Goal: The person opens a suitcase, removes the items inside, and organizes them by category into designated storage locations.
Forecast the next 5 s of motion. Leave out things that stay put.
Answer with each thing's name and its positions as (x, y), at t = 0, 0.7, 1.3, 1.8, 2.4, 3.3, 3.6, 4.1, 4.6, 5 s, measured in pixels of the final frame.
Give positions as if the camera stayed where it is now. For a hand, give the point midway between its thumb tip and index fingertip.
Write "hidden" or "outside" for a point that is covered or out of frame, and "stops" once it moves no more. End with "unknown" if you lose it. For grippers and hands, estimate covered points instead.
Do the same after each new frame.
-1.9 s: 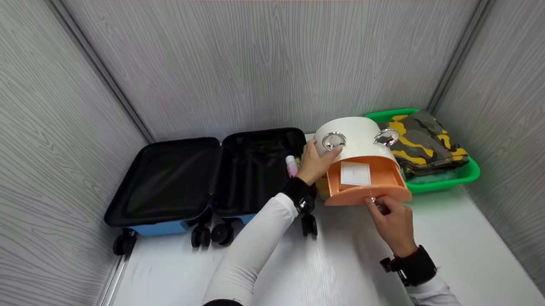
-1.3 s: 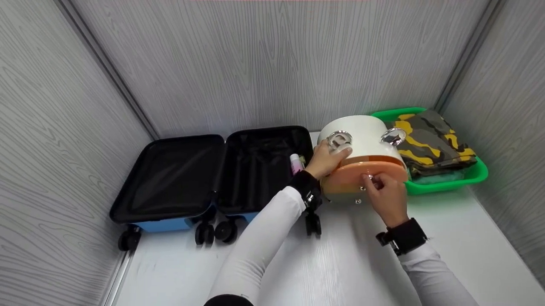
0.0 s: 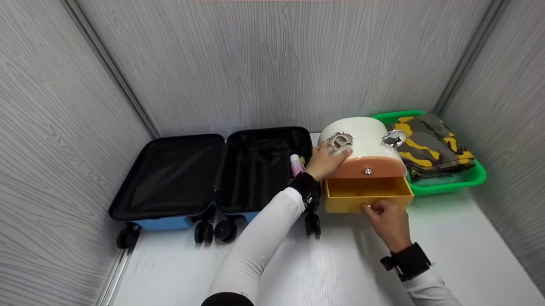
pink tube with white cap: (297, 167) (297, 167) (300, 173) (295, 169) (289, 164) (322, 177) (352, 189) (365, 195) stops

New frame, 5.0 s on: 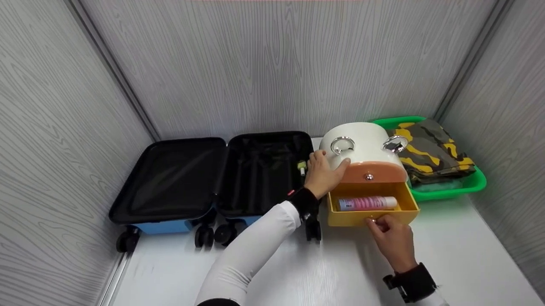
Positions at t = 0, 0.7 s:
right hand: (367, 219) (363, 207)

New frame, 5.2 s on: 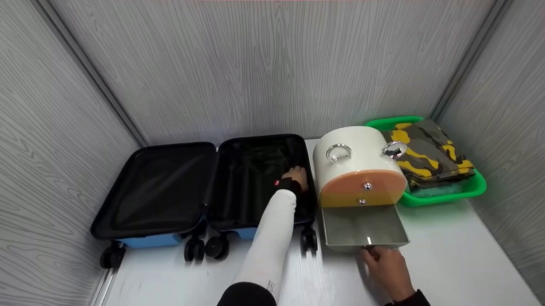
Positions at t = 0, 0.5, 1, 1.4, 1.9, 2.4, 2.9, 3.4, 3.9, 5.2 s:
grey drawer: hidden (364, 227) (364, 227) (365, 227) (366, 227) (366, 227) (366, 227) (365, 227) (365, 227) (352, 204)
small yellow-green bottle with white cap: hidden hidden hidden hidden (354, 218) (367, 229) (360, 237) (359, 241) (359, 241) hidden

